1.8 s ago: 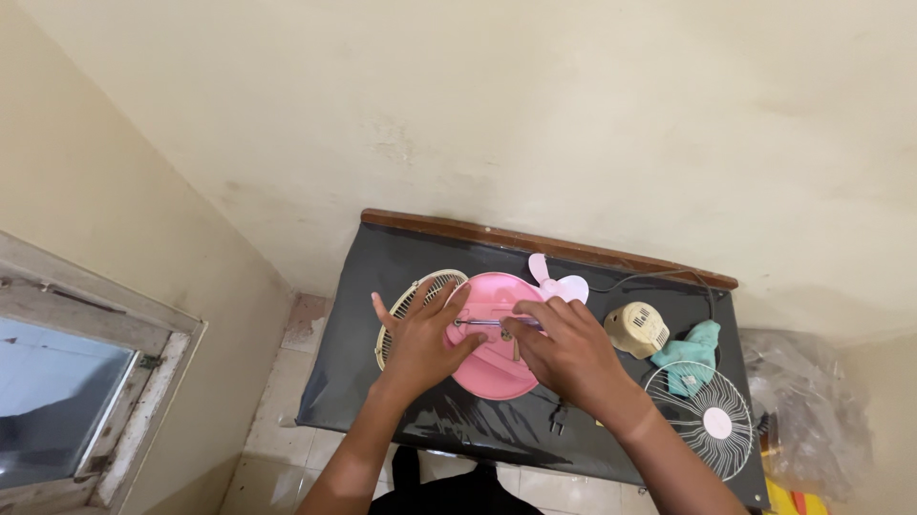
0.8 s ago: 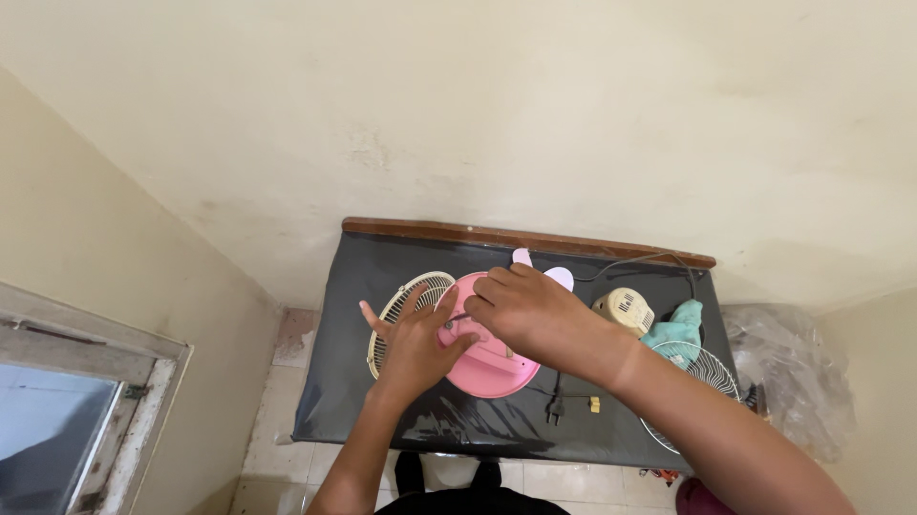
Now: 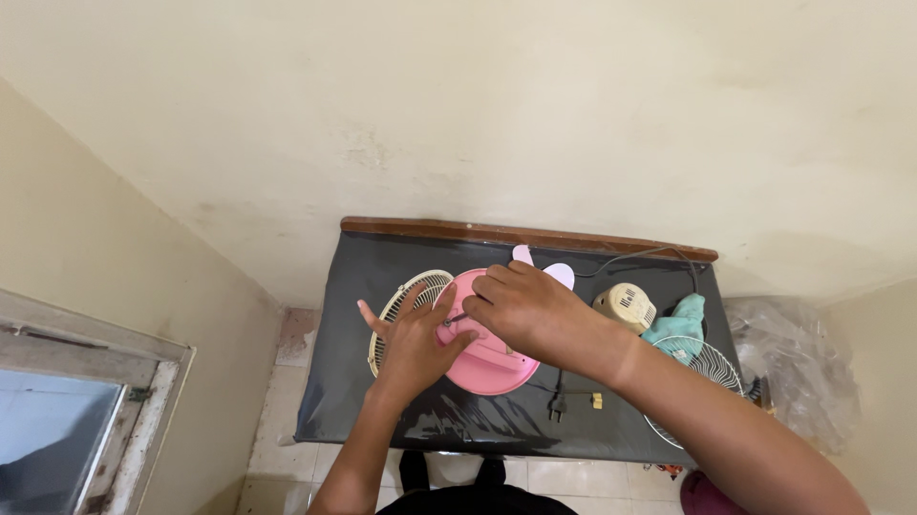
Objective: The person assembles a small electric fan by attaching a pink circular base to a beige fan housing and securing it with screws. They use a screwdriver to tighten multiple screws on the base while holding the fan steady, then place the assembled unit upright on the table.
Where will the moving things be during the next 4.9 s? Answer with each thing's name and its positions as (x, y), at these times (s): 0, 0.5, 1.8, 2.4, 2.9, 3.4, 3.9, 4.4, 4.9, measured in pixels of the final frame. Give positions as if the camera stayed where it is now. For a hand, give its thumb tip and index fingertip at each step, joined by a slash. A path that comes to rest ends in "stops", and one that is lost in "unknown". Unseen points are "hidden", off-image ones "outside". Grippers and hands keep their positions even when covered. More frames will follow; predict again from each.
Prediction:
right hand: (496, 324)/(473, 310) (494, 327)/(479, 319) (498, 324)/(476, 308) (503, 332)/(489, 317) (506, 326)/(492, 314) (493, 331)/(473, 315) (471, 342)/(495, 324) (473, 345)/(498, 325) (493, 327)/(483, 312)

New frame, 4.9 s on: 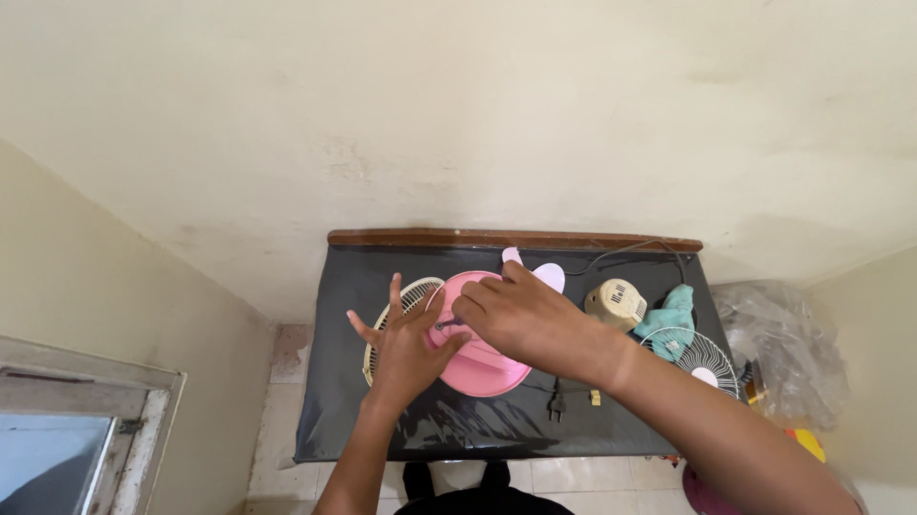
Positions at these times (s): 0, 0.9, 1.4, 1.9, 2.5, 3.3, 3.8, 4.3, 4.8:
right hand: (482, 329)/(472, 315) (493, 331)/(474, 315) (487, 335)/(472, 320) (477, 335)/(481, 320) (490, 335)/(486, 331) (478, 340)/(457, 327) (472, 331)/(454, 310) (481, 340)/(452, 335) (484, 335)/(468, 333)

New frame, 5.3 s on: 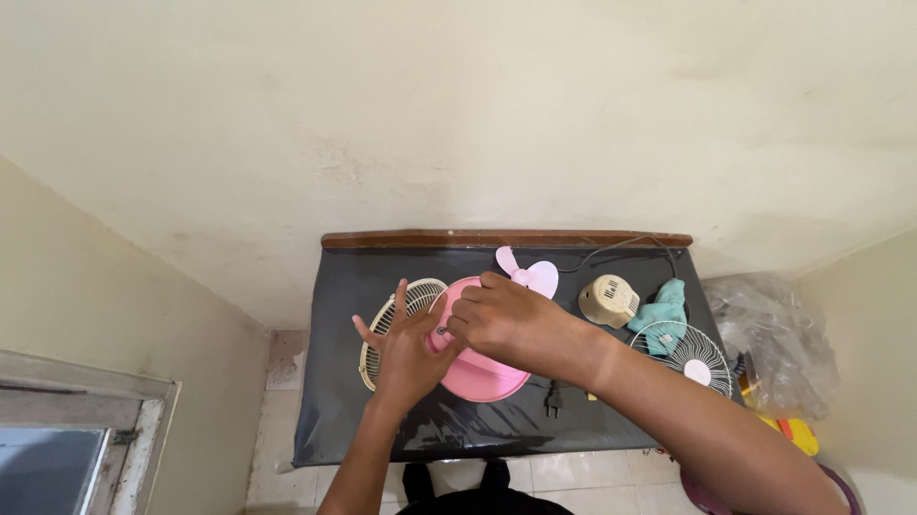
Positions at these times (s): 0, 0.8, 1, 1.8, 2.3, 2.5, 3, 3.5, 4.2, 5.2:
blue-handled screwdriver: (446, 329) (446, 326) (449, 327) (454, 327) (455, 329) (456, 330) (454, 326) (462, 325) (481, 329) (620, 335)
right hand: (482, 335)/(464, 334) (480, 334)/(459, 326) (479, 334)/(461, 330) (479, 333)/(468, 323) (473, 341)/(465, 333) (474, 338)/(472, 332) (476, 333)/(461, 328) (475, 335)/(467, 325) (493, 351)/(470, 333) (559, 370)/(555, 346)

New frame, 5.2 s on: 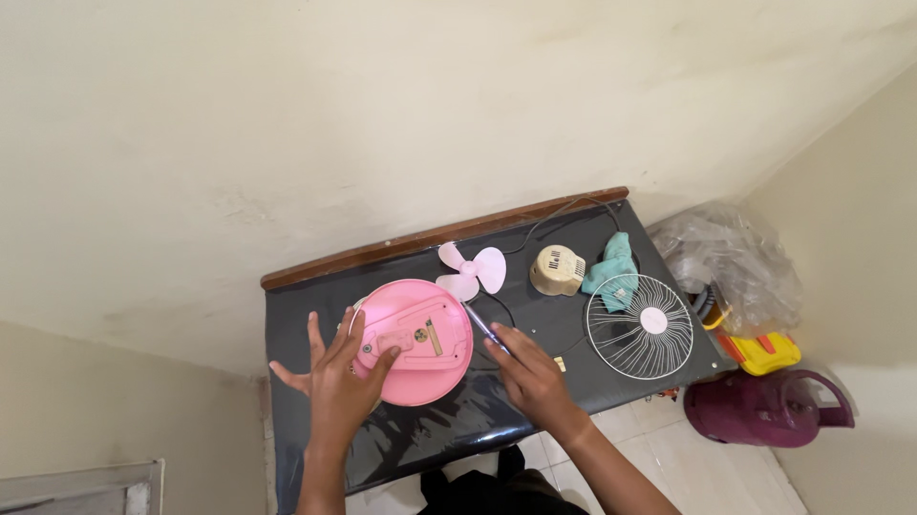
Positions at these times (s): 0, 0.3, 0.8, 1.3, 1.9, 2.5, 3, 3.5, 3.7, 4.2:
pink round fan base with beige housing: (410, 342) (414, 343) (414, 346) (421, 345) (421, 344) (421, 352) stops
blue-handled screwdriver: (487, 330) (528, 326) (556, 322) (558, 313) stops
small metal screw: hidden hidden hidden hidden hidden (493, 335) (485, 330) (472, 368) (471, 371) hidden
left hand: (397, 350)/(364, 316) (399, 352)/(365, 321) (401, 354)/(367, 323) (406, 357)/(373, 322) (406, 355)/(374, 322) (406, 363)/(372, 324) (405, 371)/(375, 330) (405, 366)/(375, 325) stops
right hand: (502, 360)/(488, 339) (529, 355)/(521, 333) (556, 351)/(550, 331) (542, 334)/(543, 323) (522, 322)/(520, 309) (502, 343)/(501, 333) (489, 338)/(487, 325) (480, 378)/(478, 364) (478, 381)/(474, 369) (475, 383)/(468, 374)

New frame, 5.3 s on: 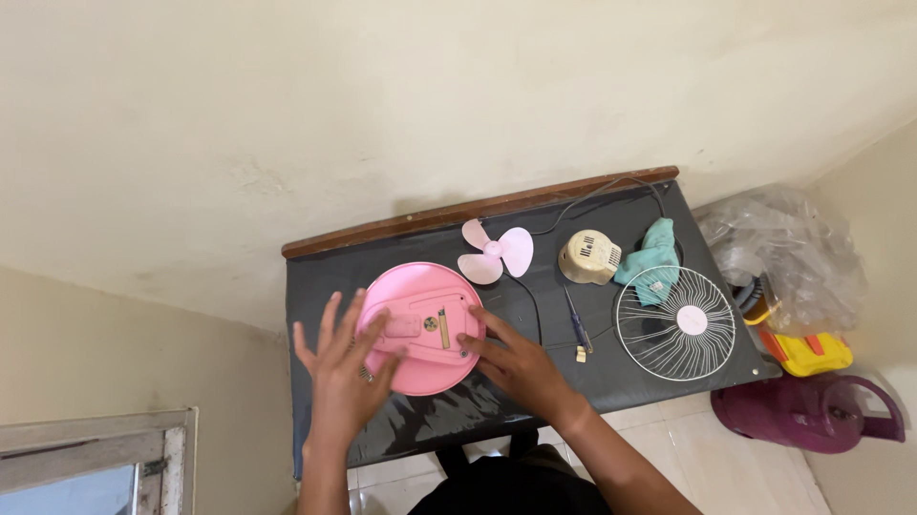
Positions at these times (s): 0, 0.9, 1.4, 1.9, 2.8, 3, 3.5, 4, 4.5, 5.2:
left hand: (406, 350)/(388, 311) (416, 363)/(437, 336) (424, 361)/(442, 336) (432, 363)/(445, 338) (436, 373)/(450, 343) (435, 373)/(449, 343) (435, 371)/(449, 341) (432, 369)/(448, 340) stops
right hand: (473, 364)/(458, 340) (465, 381)/(457, 352) (452, 357)/(457, 347) (456, 354)/(469, 345) (460, 360)/(469, 356) (460, 361)/(466, 354) (458, 361)/(467, 358) (459, 365)/(464, 358) (457, 370)/(461, 358) (461, 350)/(461, 342)

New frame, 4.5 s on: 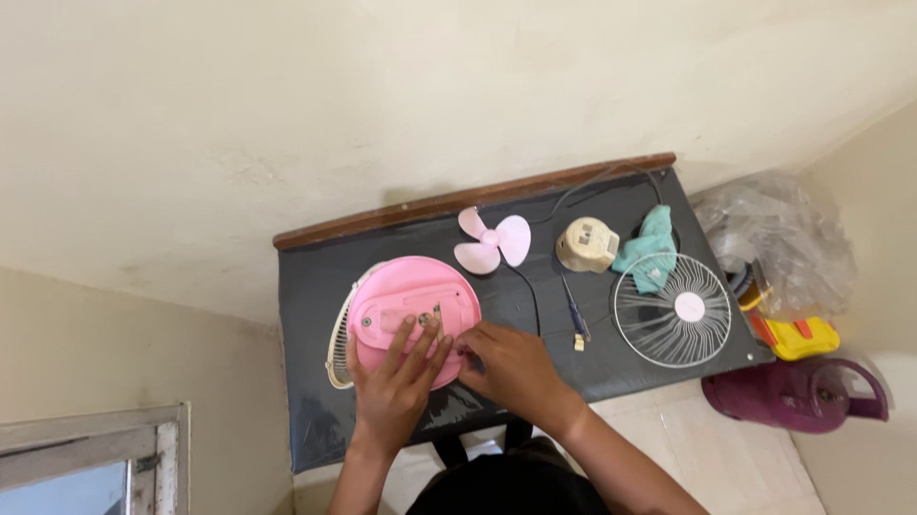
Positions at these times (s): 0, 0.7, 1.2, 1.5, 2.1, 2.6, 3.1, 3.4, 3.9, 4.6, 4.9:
small metal screw: hidden (461, 339) (466, 338) (468, 337) (472, 330) (469, 329) (467, 340) (464, 346) (468, 347) (499, 326) (482, 332)
left hand: (433, 362)/(449, 335) (431, 360)/(447, 333) (424, 365)/(448, 332) (428, 358)/(447, 332) (428, 353)/(449, 328) (430, 348)/(450, 326) (431, 347)/(447, 330) (426, 354)/(444, 335) (428, 359)/(446, 340) (423, 354)/(446, 336) (417, 352)/(446, 334)
right hand: (460, 365)/(464, 352) (465, 344)/(464, 336) (468, 342)/(467, 333) (470, 342)/(471, 333) (477, 335)/(472, 326) (478, 340)/(471, 328) (469, 346)/(472, 334) (468, 352)/(471, 344) (470, 352)/(469, 341) (504, 328)/(503, 319) (487, 346)/(483, 327)

